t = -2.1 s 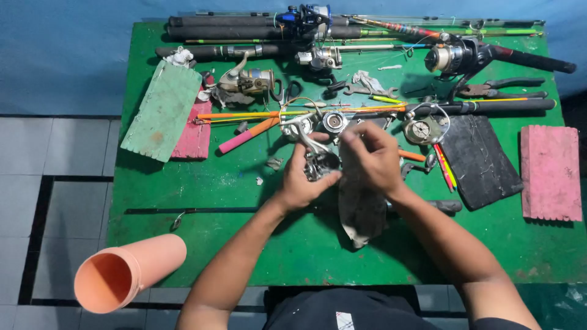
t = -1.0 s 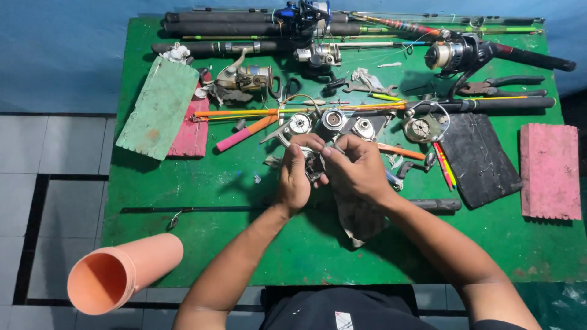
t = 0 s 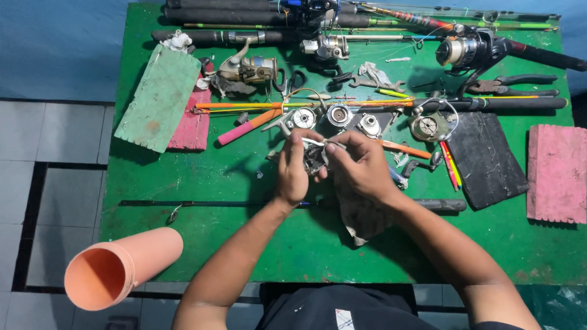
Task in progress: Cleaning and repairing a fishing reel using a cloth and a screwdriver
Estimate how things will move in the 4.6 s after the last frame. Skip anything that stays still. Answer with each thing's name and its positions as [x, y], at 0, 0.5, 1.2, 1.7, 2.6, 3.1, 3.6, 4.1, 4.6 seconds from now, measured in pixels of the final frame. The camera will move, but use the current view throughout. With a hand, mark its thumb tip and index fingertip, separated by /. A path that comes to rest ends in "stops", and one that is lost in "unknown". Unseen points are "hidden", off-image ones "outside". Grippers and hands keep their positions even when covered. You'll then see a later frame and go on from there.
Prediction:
silver fishing reel body: [313, 152] [336, 158] [343, 168] [320, 143] [334, 151] stops
dirty grey cloth: [361, 209] [372, 196] [374, 198] [376, 184] [370, 193] [369, 194] stops
left hand: [291, 135]/[319, 139] [284, 137]/[332, 133] [334, 175]/[340, 175] [321, 151]/[327, 123] [331, 159]/[333, 125] [333, 157]/[339, 126] [333, 158]/[340, 127] [330, 159]/[339, 129] [335, 165]/[343, 138]
right hand: [323, 150]/[321, 149] [367, 136]/[361, 135] [355, 141]/[350, 143] [375, 140]/[366, 131] [346, 135]/[345, 125] [348, 138]/[350, 130] stops

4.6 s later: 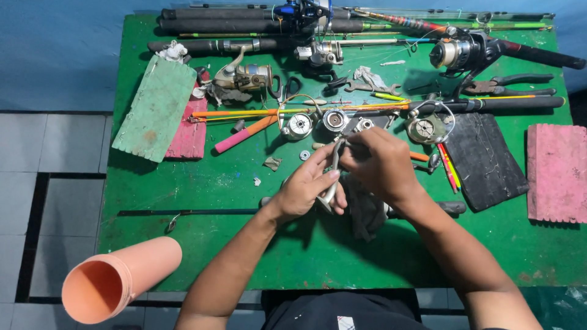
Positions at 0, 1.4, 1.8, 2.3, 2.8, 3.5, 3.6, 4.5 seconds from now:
silver fishing reel body: [335, 163] [327, 155] [326, 153] [328, 160] [333, 162] [332, 160] [333, 162] [315, 155]
dirty grey cloth: [364, 204] [373, 184] [368, 194] [364, 205] [365, 211] [365, 212] [364, 210] [365, 199]
left hand: [334, 176]/[342, 148] [315, 162]/[324, 134] [322, 160]/[322, 124] [334, 173]/[335, 144] [334, 180]/[340, 146] [333, 179]/[336, 146] [335, 178]/[340, 148] [289, 138]/[313, 132]
right hand: [344, 149]/[348, 141] [383, 130]/[366, 123] [363, 154]/[357, 151] [331, 157]/[333, 125] [336, 149]/[338, 142] [333, 149]/[329, 142] [333, 155]/[330, 146] [360, 166]/[350, 156]

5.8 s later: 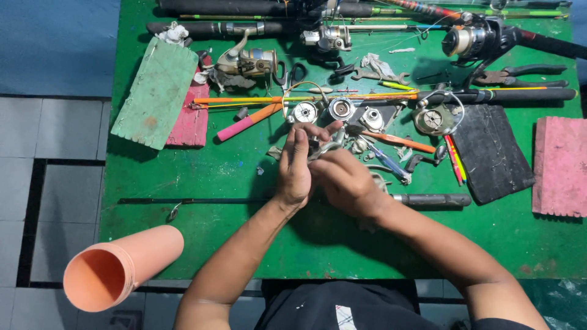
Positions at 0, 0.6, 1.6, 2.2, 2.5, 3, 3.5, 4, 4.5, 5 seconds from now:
silver fishing reel body: [318, 147] [315, 150] [316, 149] [319, 144] [330, 143] [335, 139] [342, 141] [338, 138] [343, 141] [346, 144]
dirty grey cloth: [369, 218] [367, 213] [368, 214] [370, 186] [376, 169] [370, 187] [373, 196] stops
left hand: [299, 130]/[317, 133] [297, 126]/[316, 132] [297, 125]/[317, 132] [300, 126]/[321, 115] [320, 138]/[322, 108] [340, 152]/[336, 119] [349, 156]/[346, 120] [343, 153]/[340, 116] [349, 157]/[348, 121] [352, 160]/[353, 118]
right hand: [311, 167]/[308, 164] [327, 153]/[320, 151] [329, 161]/[319, 154] [351, 129]/[347, 127] [386, 117]/[377, 102] [348, 134]/[348, 112] [355, 130]/[355, 129] [351, 128]/[346, 121] [356, 128]/[357, 126] [357, 129]/[361, 127]

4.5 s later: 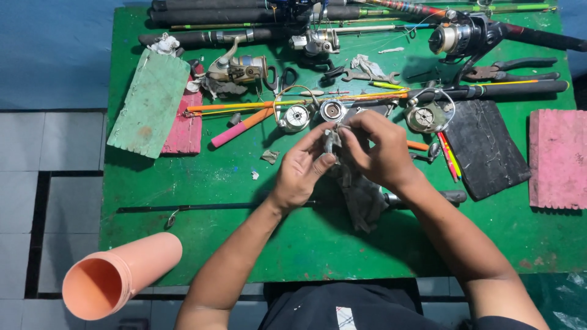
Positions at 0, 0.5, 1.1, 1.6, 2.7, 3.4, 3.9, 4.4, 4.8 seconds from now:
silver fishing reel body: [330, 144] [333, 146] [321, 144] [313, 139] [310, 146] [311, 145] [304, 148] [315, 153] [318, 148]
dirty grey cloth: [362, 194] [366, 197] [380, 183] [375, 185] [364, 204] [362, 216] [359, 215] [355, 208] [356, 213]
left hand: [337, 160]/[334, 124] [340, 162]/[339, 121] [312, 167]/[313, 110] [303, 161]/[302, 110] [287, 125]/[295, 126] [290, 133]/[304, 130] [282, 132]/[298, 126] [298, 135]/[320, 118] [301, 140]/[319, 120]
right hand: [343, 130]/[344, 127] [343, 131]/[347, 128] [403, 136]/[388, 120] [388, 156]/[382, 143] [334, 137]/[328, 136] [319, 155]/[310, 151] [315, 158]/[311, 154] [317, 142]/[314, 134] [319, 150]/[316, 147]

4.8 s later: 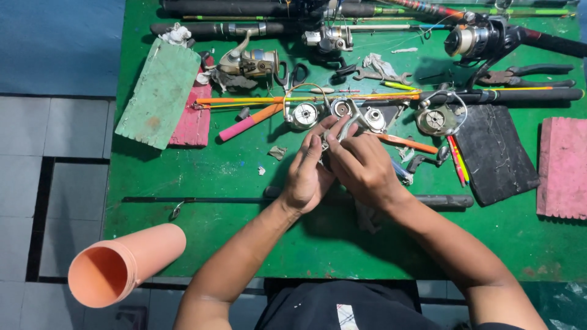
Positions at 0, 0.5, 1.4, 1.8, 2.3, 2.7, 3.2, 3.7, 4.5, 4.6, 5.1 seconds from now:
silver fishing reel body: [331, 145] [330, 146] [326, 149] [330, 150] [326, 145] [324, 147] [330, 157] stops
dirty grey cloth: [367, 213] [368, 212] [364, 184] [368, 209] [370, 203] [369, 194] [365, 206] stops
left hand: [314, 136]/[333, 117] [311, 136]/[333, 119] [300, 133]/[324, 111] [313, 137]/[335, 115] [300, 131]/[327, 108] [301, 132]/[328, 111] [313, 138]/[337, 116] [319, 139]/[342, 119] [316, 138]/[339, 115] [312, 137]/[337, 114] [320, 139]/[343, 118]
right hand: [333, 147]/[329, 144] [329, 152]/[333, 150] [360, 129]/[360, 121] [328, 147]/[330, 147] [335, 158]/[331, 151] [362, 134]/[351, 122] [336, 147]/[328, 137] [334, 145]/[329, 138] [335, 146]/[329, 141] [334, 147]/[332, 145] [337, 144]/[330, 141]

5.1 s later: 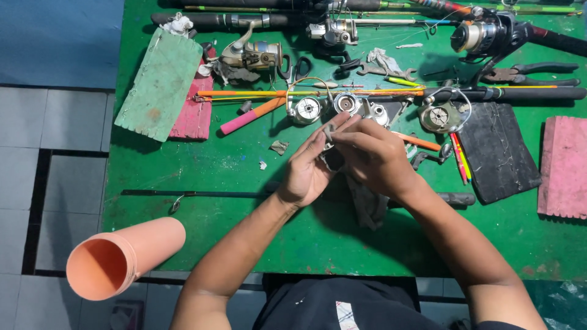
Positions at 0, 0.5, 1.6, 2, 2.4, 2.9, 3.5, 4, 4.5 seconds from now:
silver fishing reel body: [331, 154] [337, 156] [334, 146] [331, 138] [328, 136] [322, 131] [322, 130] [327, 135] [322, 129]
dirty grey cloth: [367, 201] [368, 200] [347, 201] [350, 195] [356, 201] [359, 199] [360, 210] [359, 207] [362, 191]
left hand: [322, 135]/[345, 114] [333, 146]/[348, 115] [331, 114]/[354, 106] [323, 115]/[345, 97] [306, 118]/[335, 100] [283, 115]/[321, 97] [306, 115]/[325, 96] [308, 116]/[329, 92] [291, 110]/[318, 85]
right hand: [339, 140]/[332, 137] [336, 144]/[335, 141] [342, 133]/[336, 123] [336, 125]/[330, 120] [331, 131]/[327, 129] [334, 135]/[335, 130] [325, 142]/[324, 146] [328, 147]/[327, 148] [350, 126]/[348, 123]

